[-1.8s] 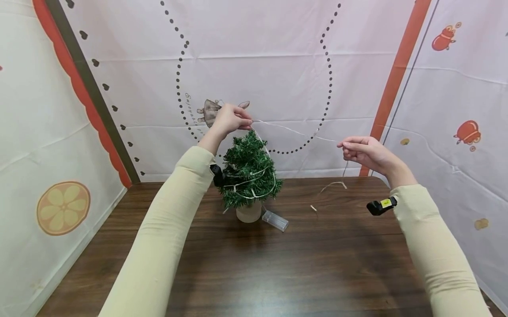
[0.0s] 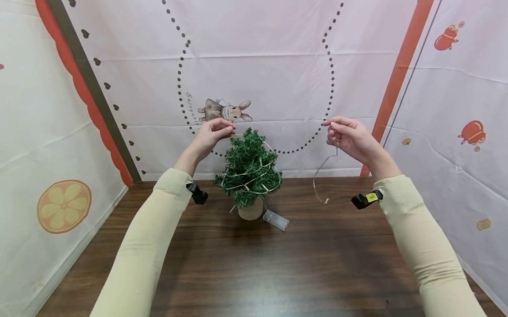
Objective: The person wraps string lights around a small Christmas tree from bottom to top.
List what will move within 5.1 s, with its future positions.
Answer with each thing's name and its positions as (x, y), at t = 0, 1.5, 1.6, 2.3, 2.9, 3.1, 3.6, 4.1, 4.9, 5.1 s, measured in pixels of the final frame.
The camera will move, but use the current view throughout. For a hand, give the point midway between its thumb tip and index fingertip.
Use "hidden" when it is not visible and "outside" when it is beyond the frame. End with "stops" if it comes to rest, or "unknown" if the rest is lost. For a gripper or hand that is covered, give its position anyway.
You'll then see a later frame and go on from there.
white string lights: (262, 163) (266, 154) (266, 154) (266, 158) (266, 160) (266, 159) (265, 163) (265, 165) (277, 175) (277, 175)
left hand: (229, 127) (218, 154) (218, 155) (216, 152) (218, 159) (219, 158) (223, 147) (257, 132) (308, 151) (305, 151)
right hand: (326, 125) (316, 143) (316, 144) (324, 151) (323, 159) (326, 156) (333, 154) (331, 148) (318, 148) (316, 149)

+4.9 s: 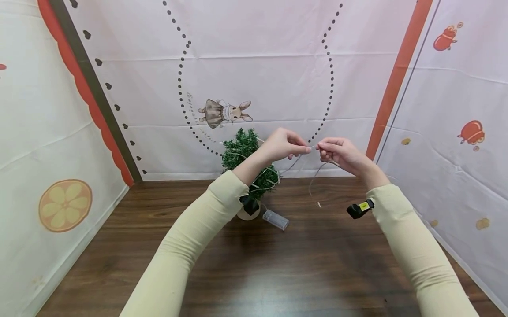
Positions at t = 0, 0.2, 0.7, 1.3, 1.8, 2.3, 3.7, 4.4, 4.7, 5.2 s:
white string lights: (276, 174) (276, 174) (265, 166) (262, 164) (256, 167) stops
left hand: (307, 151) (304, 150) (287, 130) (264, 118) (248, 121) (240, 122) (223, 133) (221, 141) (223, 139) (223, 138)
right hand: (317, 147) (315, 148) (323, 146) (320, 140) (315, 137) (307, 130) (273, 138) (276, 161) (287, 167) (296, 166)

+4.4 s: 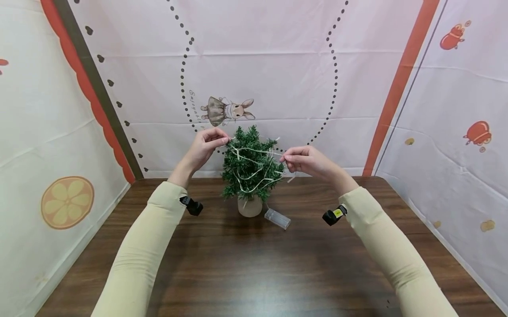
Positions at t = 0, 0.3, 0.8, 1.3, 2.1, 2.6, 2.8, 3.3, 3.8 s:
right hand: (279, 161) (290, 167) (299, 165) (291, 157) (278, 150) (273, 151) (272, 151) (268, 154) (268, 157)

